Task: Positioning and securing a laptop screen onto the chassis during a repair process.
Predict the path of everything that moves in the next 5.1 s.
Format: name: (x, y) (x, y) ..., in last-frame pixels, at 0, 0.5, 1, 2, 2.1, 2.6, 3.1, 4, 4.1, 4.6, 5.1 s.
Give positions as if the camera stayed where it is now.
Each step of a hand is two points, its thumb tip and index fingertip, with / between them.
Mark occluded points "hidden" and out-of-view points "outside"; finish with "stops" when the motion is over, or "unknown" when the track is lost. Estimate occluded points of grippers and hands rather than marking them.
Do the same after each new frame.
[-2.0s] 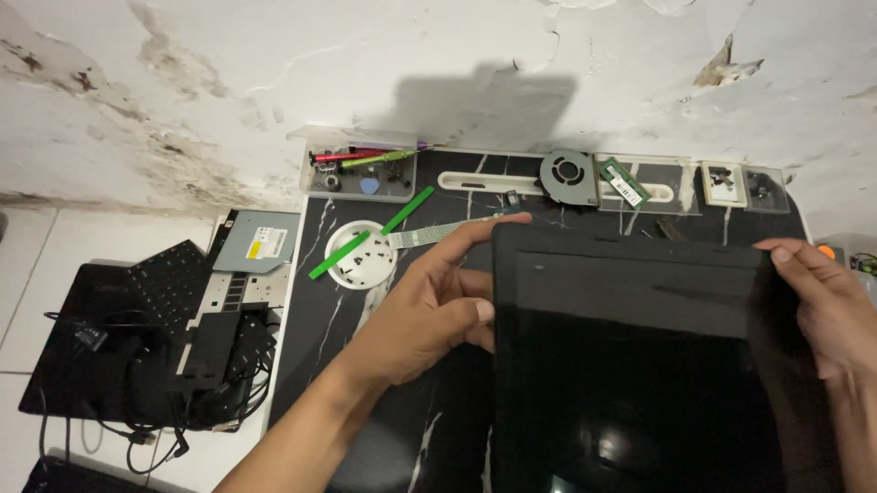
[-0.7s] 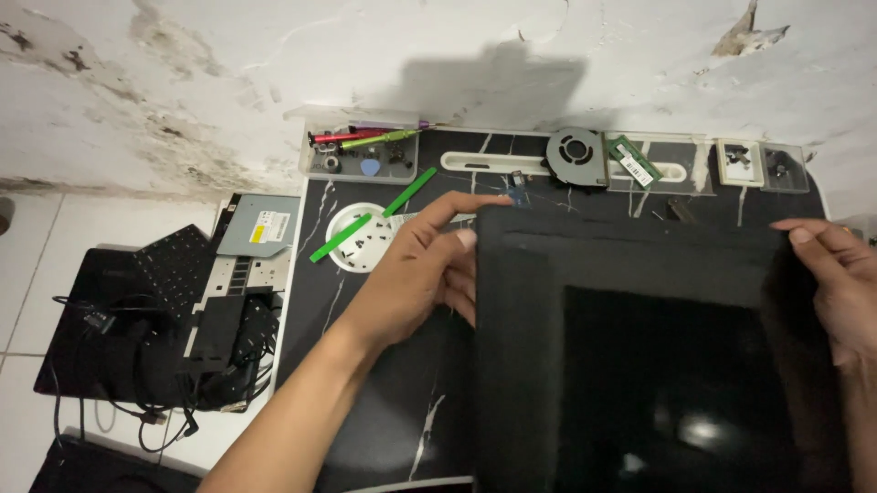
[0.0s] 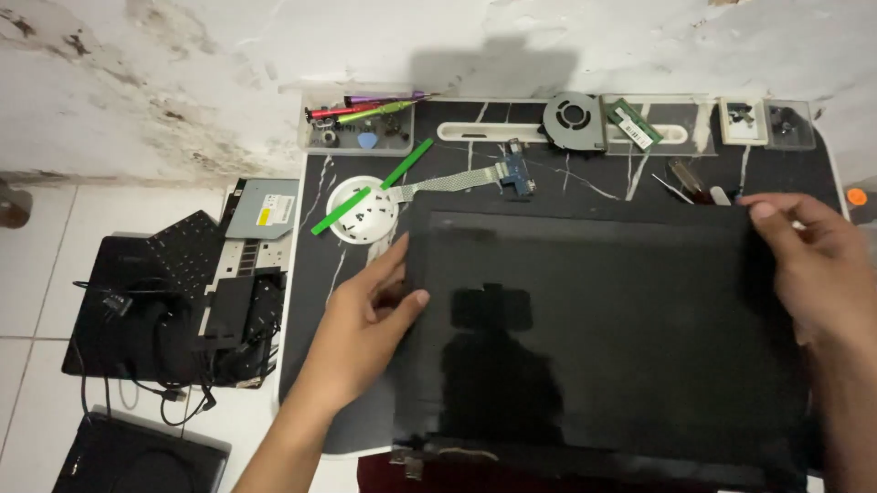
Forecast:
black laptop screen assembly: (598, 336) (549, 323) (549, 323) (562, 314) (572, 311) (573, 319) (576, 310) (566, 316) stops
left hand: (419, 295)/(404, 235) (390, 284)/(374, 234) (410, 287)/(377, 235) (413, 327)/(400, 272) (428, 339)/(426, 292) (682, 400)/(723, 376) (723, 431)/(720, 387) (749, 436)/(725, 457) (742, 428)/(719, 456) (734, 422)/(716, 449) (750, 457)/(740, 435)
right hand: (758, 206)/(746, 206) (715, 210)/(741, 213) (684, 224)/(714, 210) (774, 328)/(767, 301) (776, 401)/(766, 375) (757, 477)/(754, 443) (774, 471)/(747, 436) (762, 454)/(746, 449) (756, 447)/(736, 440) (750, 433)/(730, 430) (753, 470)/(748, 434)

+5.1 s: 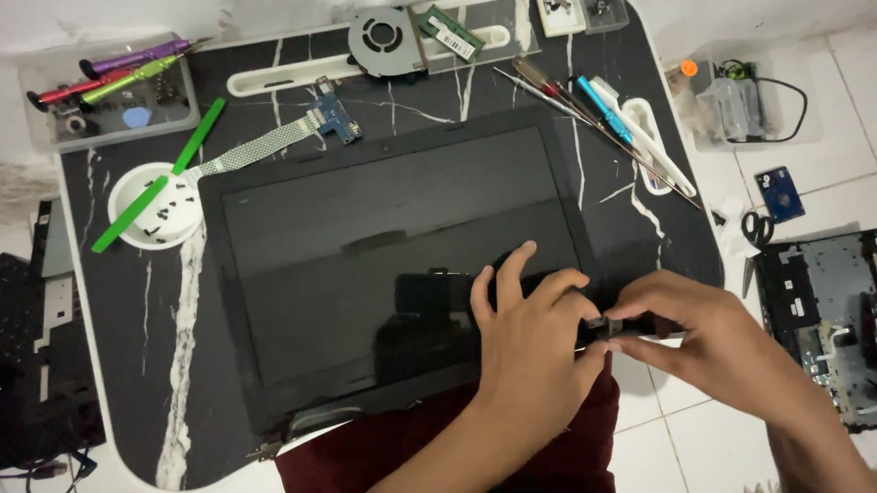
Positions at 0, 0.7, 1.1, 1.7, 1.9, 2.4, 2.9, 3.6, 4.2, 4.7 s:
black laptop screen assembly: (407, 262) (406, 253) (401, 244) (401, 244) (397, 246) (391, 248) (388, 250) (388, 245) (398, 246) (407, 256)
left hand: (601, 344)/(592, 326) (594, 337)/(597, 333) (593, 328)/(599, 339) (560, 334)/(560, 300) (488, 319)/(491, 301) (472, 303)/(484, 312) (501, 308)/(502, 290) (497, 312)/(503, 288) (493, 326)/(477, 276) (302, 331)/(217, 299)
right hand: (612, 352)/(603, 320) (611, 341)/(627, 334) (615, 333)/(630, 329) (636, 337)/(627, 287) (632, 291)/(613, 268) (565, 287)/(584, 233) (553, 321)/(585, 245) (600, 301)/(602, 257) (600, 341)/(609, 296) (595, 349)/(625, 336)

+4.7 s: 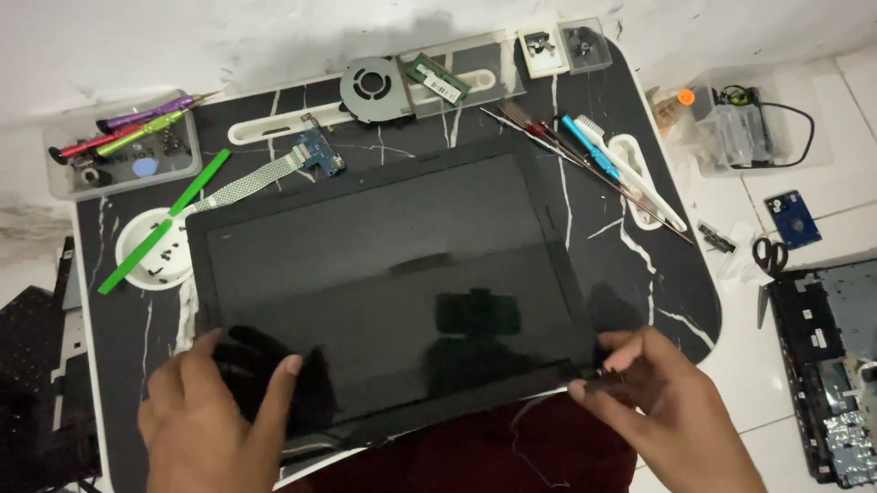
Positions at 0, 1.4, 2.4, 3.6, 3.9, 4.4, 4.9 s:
black laptop screen assembly: (395, 293) (421, 297) (423, 301) (438, 325) (447, 322) (452, 314) (424, 311)
left hand: (291, 368)/(211, 336) (261, 358)/(232, 334) (269, 364)/(237, 333) (302, 345)/(260, 297) (309, 256)/(286, 208) (218, 249)/(228, 221) (194, 277)/(177, 181)
right hand: (584, 389)/(615, 376) outside/(677, 377) (714, 488)/(644, 372) (619, 364)/(616, 327) (621, 359)/(623, 316) (637, 324)/(638, 267) (536, 280)/(532, 209)

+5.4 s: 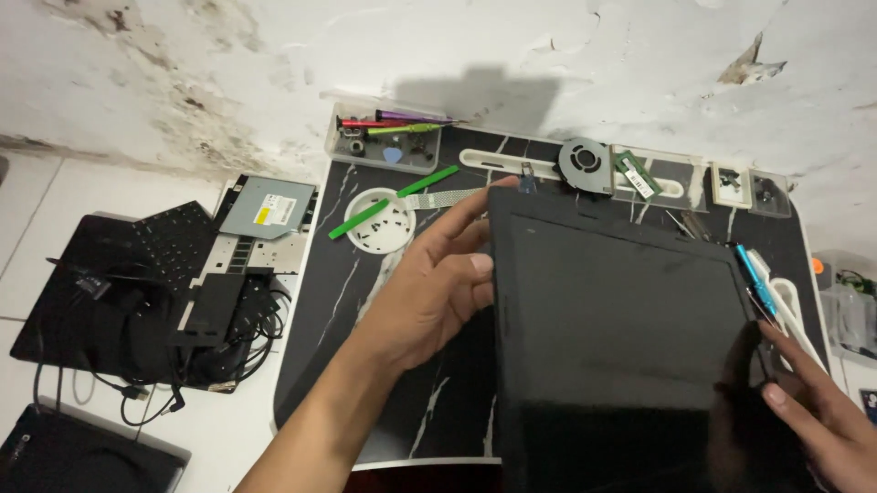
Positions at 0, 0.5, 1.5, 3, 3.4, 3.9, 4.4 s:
black laptop screen assembly: (633, 364) (641, 371) (657, 376) (606, 343) (600, 348) (595, 348) (594, 353)
left hand: (494, 259)/(512, 182) (502, 276)/(535, 194) (503, 262)/(540, 210) (459, 270)/(444, 219) (454, 272)/(447, 227) (454, 267)/(439, 220) (455, 270)/(442, 229)
right hand: (764, 382)/(764, 321) (752, 367)/(777, 317) (760, 370)/(778, 319) (687, 381)/(725, 347) (675, 385)/(731, 343) (672, 392)/(744, 354) (677, 400)/(754, 361)

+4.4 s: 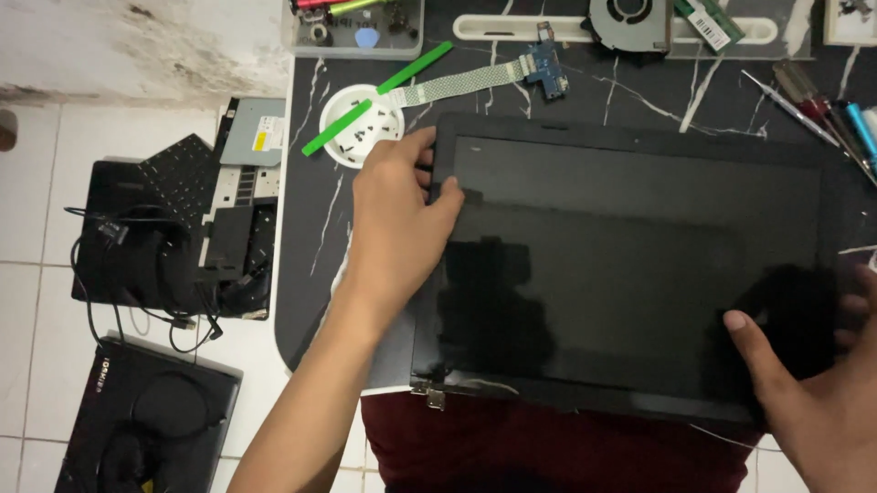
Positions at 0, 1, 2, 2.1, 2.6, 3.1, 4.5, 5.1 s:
black laptop screen assembly: (630, 268) (613, 287) (596, 262) (596, 262) (595, 253) (611, 257) (624, 250) (632, 240)
left hand: (451, 183)/(433, 133) (454, 193)/(431, 147) (387, 297)/(394, 271) (361, 378)/(357, 355) (418, 385)/(420, 382) (435, 401)/(446, 372) (430, 386)/(424, 321) (436, 377)/(416, 367)
right hand: (736, 319)/(855, 266) (740, 335)/(839, 287) (856, 411)/(841, 345) (833, 470)/(832, 394) (805, 447)/(815, 421) (802, 456)/(784, 397) (817, 483)/(785, 399) unknown

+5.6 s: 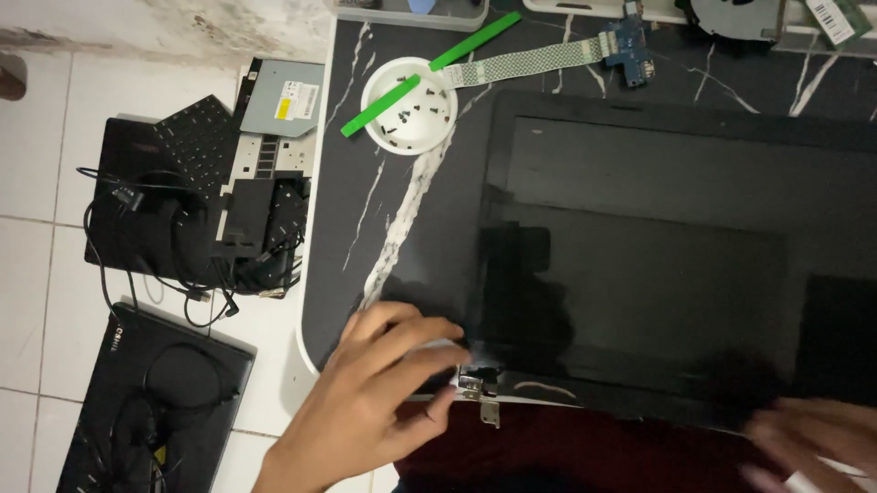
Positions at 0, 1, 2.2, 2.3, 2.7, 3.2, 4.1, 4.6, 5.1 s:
left hand: (453, 382)/(465, 357) (457, 370)/(464, 320) (472, 386)/(470, 328) (477, 381)/(473, 325) (520, 314)/(525, 257) (588, 402)/(575, 333) (615, 383)/(630, 351) (643, 385)/(637, 353) (642, 387)/(630, 354)
right hand: (711, 472)/(716, 429) (553, 441)/(541, 421) (581, 441)/(562, 419) (585, 444)/(564, 422) (669, 414)/(670, 367) (664, 401)/(668, 358) (666, 400)/(664, 378) (666, 398)/(665, 380) (722, 394)/(708, 345)

